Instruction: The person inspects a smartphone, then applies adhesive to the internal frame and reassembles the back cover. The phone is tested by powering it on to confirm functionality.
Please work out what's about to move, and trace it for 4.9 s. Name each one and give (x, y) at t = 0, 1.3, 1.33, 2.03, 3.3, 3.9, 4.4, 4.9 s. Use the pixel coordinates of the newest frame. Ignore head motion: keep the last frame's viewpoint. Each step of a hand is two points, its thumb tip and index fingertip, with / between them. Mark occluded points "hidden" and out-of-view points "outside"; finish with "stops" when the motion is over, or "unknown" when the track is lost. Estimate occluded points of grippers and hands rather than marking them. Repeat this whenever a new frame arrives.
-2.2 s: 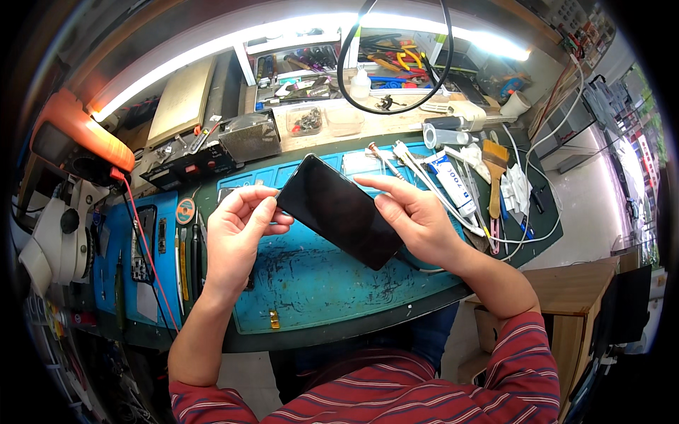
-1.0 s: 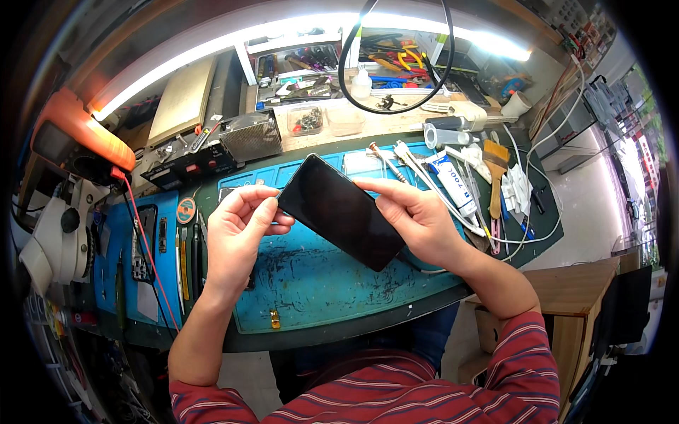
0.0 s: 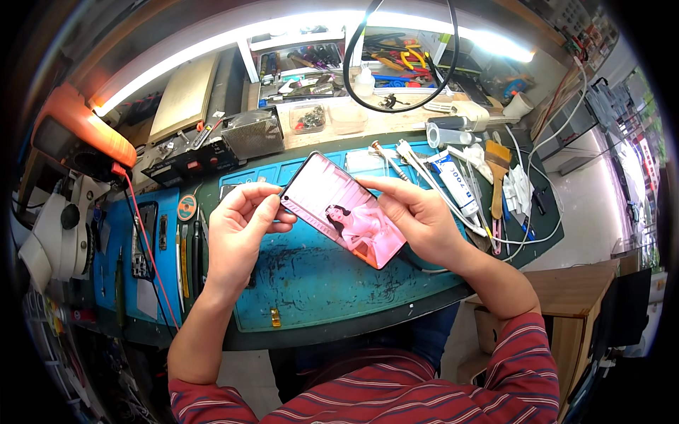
right hand: (384, 201)/(361, 181) (382, 200)/(363, 180) (382, 200)/(363, 180) (385, 200)/(364, 180) (384, 199)/(363, 179) (384, 199)/(362, 179) (375, 211)/(364, 186) (389, 229)/(377, 223)

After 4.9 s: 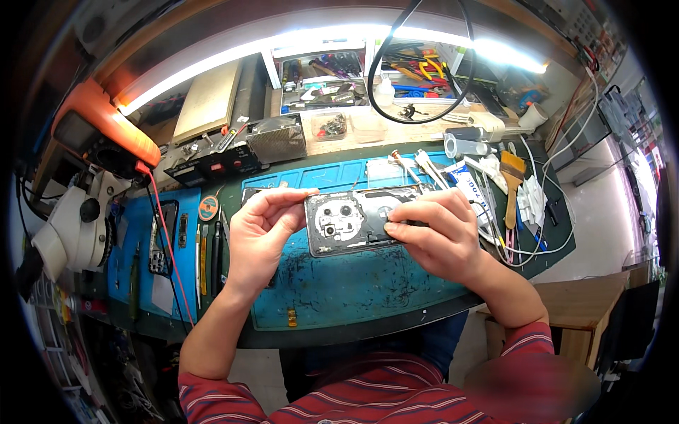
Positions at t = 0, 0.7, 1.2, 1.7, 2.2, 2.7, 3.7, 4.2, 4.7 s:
smartphone with open back: (369, 220) (376, 209) (371, 209) (371, 209) (370, 209) (370, 211) (369, 216) stops
left hand: (298, 209)/(304, 193) (308, 217)/(314, 204) stops
right hand: (407, 236)/(395, 229) (402, 221)/(398, 192) (402, 208)/(387, 195) (402, 205)/(386, 196) (406, 203)/(385, 189) stops

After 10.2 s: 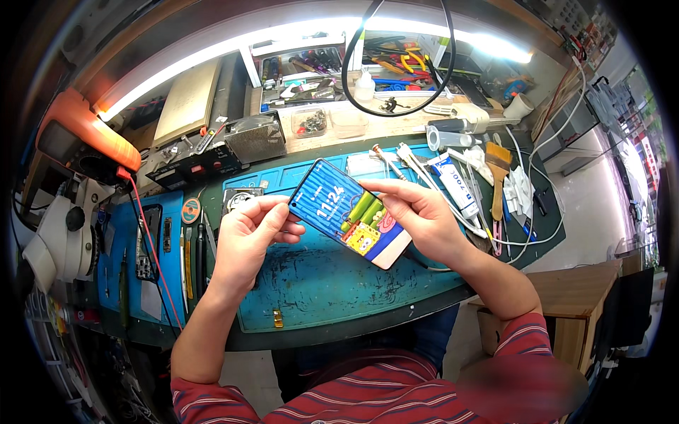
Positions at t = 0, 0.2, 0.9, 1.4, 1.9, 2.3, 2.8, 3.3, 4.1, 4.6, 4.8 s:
smartphone with open back: (351, 213) (351, 213) (355, 245) (350, 250) stops
white and blue B-7000 glue tube: (453, 184) (453, 184) (453, 184) (448, 175) (492, 207) (430, 250) (447, 244) (428, 222) (346, 250) (341, 260) (339, 259)
small white glue cap: (475, 220) (475, 220) (475, 220) (454, 225) (421, 231) (324, 282) (358, 257) (338, 237) (279, 211) stops

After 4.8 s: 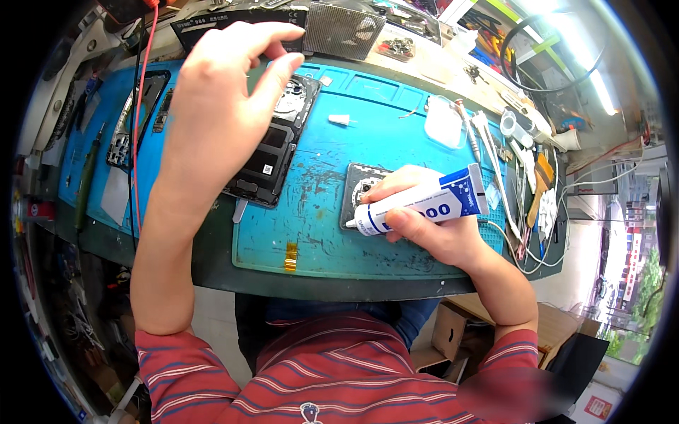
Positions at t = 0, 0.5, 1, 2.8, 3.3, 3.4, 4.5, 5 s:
white and blue B-7000 glue tube: (420, 202) (417, 203) (418, 201) (424, 187) (425, 186) (425, 186) (426, 184) (426, 180)
left hand: (289, 61)/(298, 31) (269, 43)/(273, 16) (252, 33)/(251, 8) (254, 32)/(252, 8) (254, 36)/(252, 11) stops
right hand: (383, 219)/(373, 199) (387, 222)/(370, 201) (385, 222)/(369, 199) (385, 202)/(378, 179) (389, 196)/(377, 175) (389, 195)/(378, 175) (387, 193)/(381, 171) (387, 188)/(382, 166)

